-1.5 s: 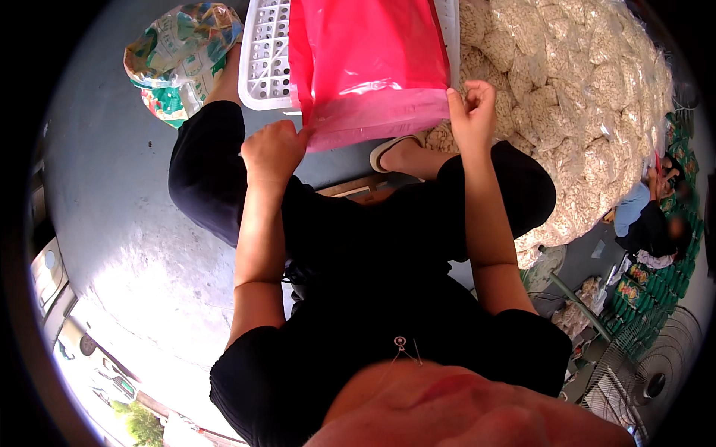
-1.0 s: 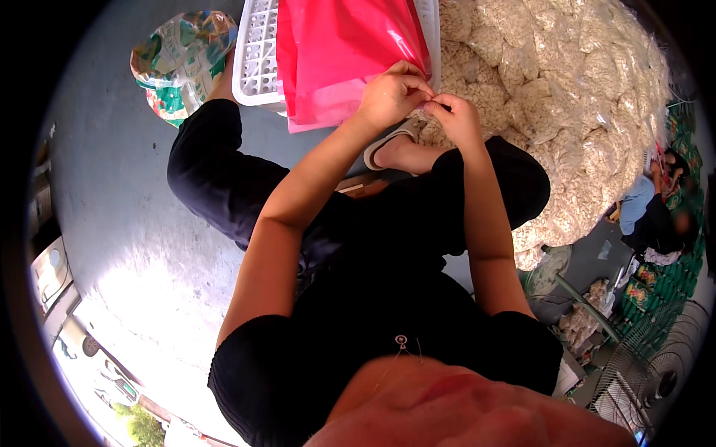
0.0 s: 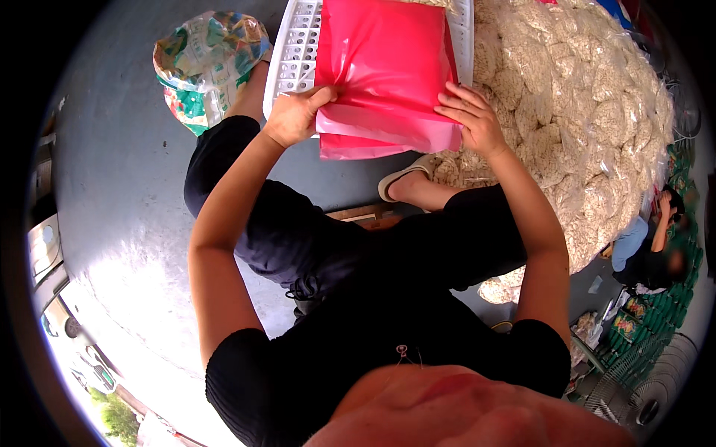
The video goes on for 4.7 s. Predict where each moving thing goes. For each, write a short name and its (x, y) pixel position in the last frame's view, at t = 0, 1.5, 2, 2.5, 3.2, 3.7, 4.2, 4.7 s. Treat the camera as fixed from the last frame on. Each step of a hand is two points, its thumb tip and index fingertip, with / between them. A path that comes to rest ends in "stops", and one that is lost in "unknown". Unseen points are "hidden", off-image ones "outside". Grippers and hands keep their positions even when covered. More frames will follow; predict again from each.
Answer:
red plastic mailer bag: hidden (385, 83) (383, 85) (384, 100) (386, 76) (398, 60) (390, 71) (410, 58)
clear packet of pumpkin seeds: hidden hidden hidden (561, 178) (435, 141) (434, 148) (446, 157) (426, 133)
left hand: (335, 111)/(334, 98) (390, 114)/(388, 81) (374, 143)/(379, 106) (393, 155)/(384, 108) (392, 28)/(383, 23) (402, 75)/(402, 58) (379, 103)/(376, 100) (377, 95)/(372, 64)

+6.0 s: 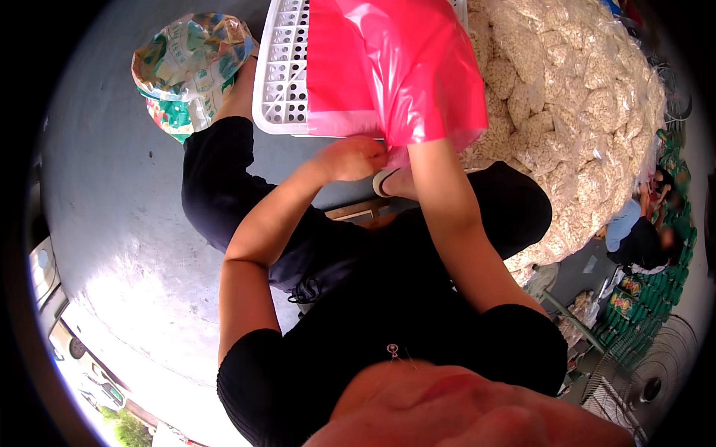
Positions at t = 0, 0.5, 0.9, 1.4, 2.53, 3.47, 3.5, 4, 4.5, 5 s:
red plastic mailer bag: (423, 65) (388, 79) (387, 72) (388, 73) (395, 81) (394, 80) (391, 78) (393, 72) (383, 74) (382, 71)
left hand: (383, 159)/(375, 162) (408, 177)/(401, 171) (451, 116)/(451, 112) (160, 97)/(167, 102) (339, 143)/(359, 140) (333, 162)/(329, 147) (330, 158)/(324, 142) (335, 118)/(352, 107) (319, 82)/(325, 88) (335, 61)/(314, 75)
right hand: (406, 56)/(391, 47) (461, 120)/(462, 118) (448, 127)/(443, 123) (455, 137)/(456, 139) (461, 123)/(452, 109) (459, 121)/(453, 108) (459, 122)/(453, 108) (448, 115)/(440, 96) (454, 76)/(446, 81) (435, 51)/(446, 64)

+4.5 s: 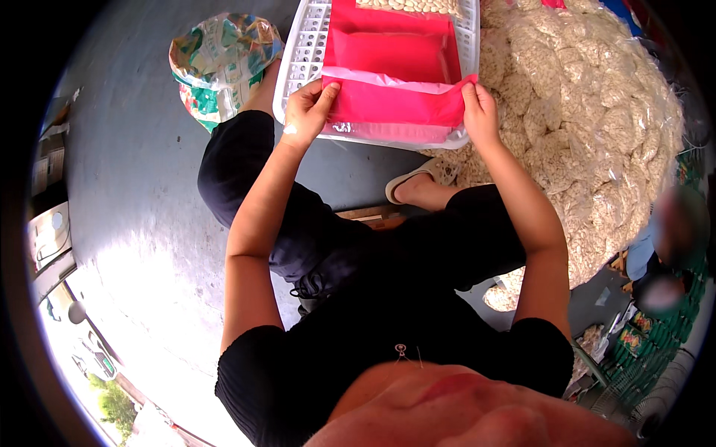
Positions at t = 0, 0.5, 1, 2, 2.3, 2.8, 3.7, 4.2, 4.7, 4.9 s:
red plastic mailer bag: hidden hidden hidden (390, 75) (390, 75) (390, 75) (395, 74) (384, 47) (394, 54) (393, 54)
clear packet of pumpkin seeds: hidden hidden hidden hidden hidden hidden (589, 175) (413, 113) (400, 141) (403, 130)
left hand: (334, 82)/(340, 88) (352, 65)/(333, 77) (342, 49)/(334, 55) (216, 42)/(223, 40) (212, 8)/(242, 2) (369, 110)/(393, 85) (380, 102)/(382, 101) (384, 65)/(382, 64) (386, 95)/(398, 62) (354, 102)/(346, 84)
right hand: (462, 83)/(456, 89) (447, 60)/(459, 75) (379, 75)/(373, 49) outside (521, 172)/(531, 161) (486, 177)/(498, 149) (601, 199)/(599, 177) (415, 119)/(419, 107) (407, 141)/(400, 125) (425, 118)/(407, 113)

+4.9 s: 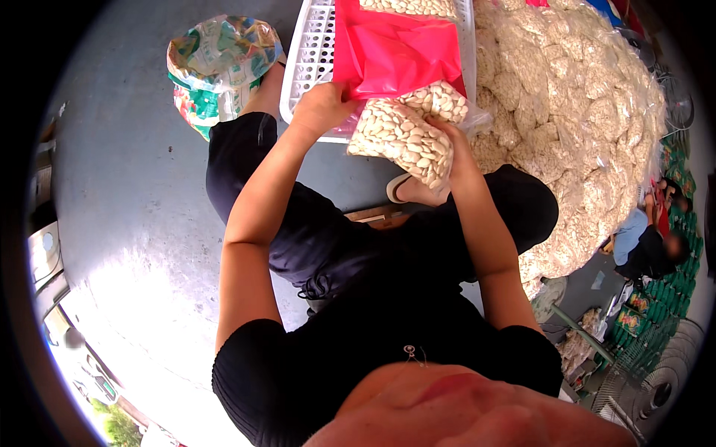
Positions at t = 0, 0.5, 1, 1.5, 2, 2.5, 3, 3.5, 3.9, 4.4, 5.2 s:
red plastic mailer bag: (398, 56) (415, 49) (417, 61) (410, 78) (409, 70) (401, 96) (397, 89) (399, 97) (394, 97) (402, 91) (401, 85)
clear packet of pumpkin seeds: (412, 129) (437, 106) (441, 117) hidden hidden hidden hidden hidden hidden hidden hidden
left hand: (362, 102)/(352, 86) (375, 104)/(371, 98) (411, 133)/(408, 126) (392, 170)/(388, 168) (358, 134)/(355, 142) (343, 141)/(330, 143) (453, 148)/(463, 143) (447, 150)/(447, 146) (262, 92)/(258, 74) (339, 128)/(344, 126) (232, 71)/(224, 75)
right hand: (434, 116)/(415, 112) (466, 109)/(443, 89) (463, 106)/(454, 94) (457, 96)/(433, 79) (419, 37)/(403, 35) (451, 148)/(455, 142) (450, 156)/(450, 149) (449, 159)/(449, 156) (453, 170)/(452, 162) (469, 129)/(458, 114) (463, 128)/(468, 123)

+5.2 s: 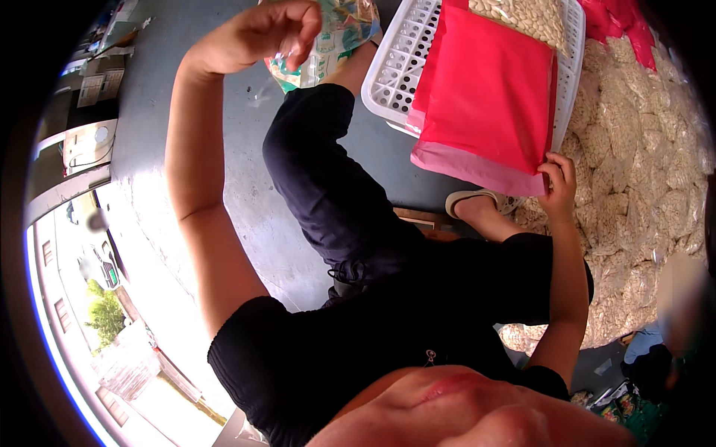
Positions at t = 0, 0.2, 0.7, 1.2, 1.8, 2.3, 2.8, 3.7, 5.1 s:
left hand: (307, 47)/(300, 48) outside (292, 2)/outside (419, 119)/(434, 111) (414, 110)/(427, 107) (426, 78)/(427, 87) (442, 68)/(420, 72) (454, 128)/(457, 105) (481, 137)/(484, 121)
right hand: (537, 170)/(544, 167) (539, 169)/(541, 168) (545, 173)/(544, 170) (535, 168)/(532, 151) (556, 160)/(551, 151) (556, 135)/(548, 133) (540, 111)/(548, 128) (622, 48)/(625, 41) (658, 308)/(666, 269)

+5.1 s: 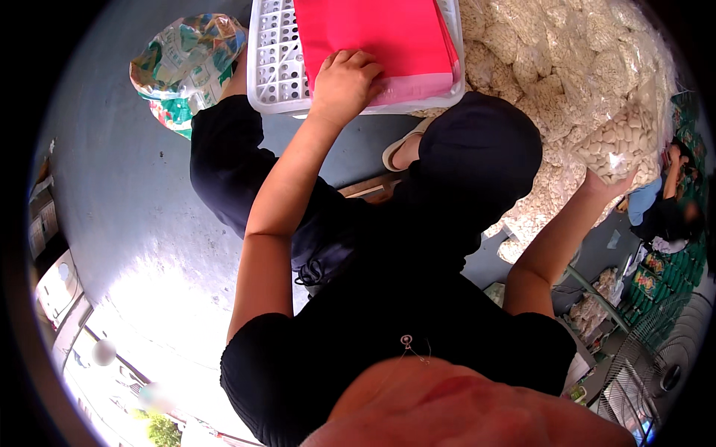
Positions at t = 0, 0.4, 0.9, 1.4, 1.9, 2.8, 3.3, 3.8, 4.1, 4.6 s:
red plastic mailer bag: (375, 45) (365, 26) (379, 11) (383, 20) (399, 47) (376, 64) (375, 54) (375, 61) (378, 58) (372, 41)
clear packet of pumpkin seeds: (615, 145) (469, 74) (399, 93) (397, 97) hidden hidden hidden hidden hidden hidden
left hand: (380, 82)/(377, 67) (373, 66)/(370, 54) (373, 20)/(368, 9) (339, 84)/(333, 79) (391, 139)/(393, 141) (339, 142)/(325, 162) (449, 100)/(460, 89) (228, 115)/(220, 112) (322, 103)/(334, 89) (310, 73)/(312, 70)
right hand: (640, 163)/(630, 124) (485, 82)/(489, 52) (400, 80)/(410, 78) (413, 61)/(404, 56) (426, 50)/(415, 43) (457, 97)/(467, 88) (456, 108)/(460, 106) (458, 119)/(461, 113) (458, 83)/(445, 71) (453, 62)/(447, 56)

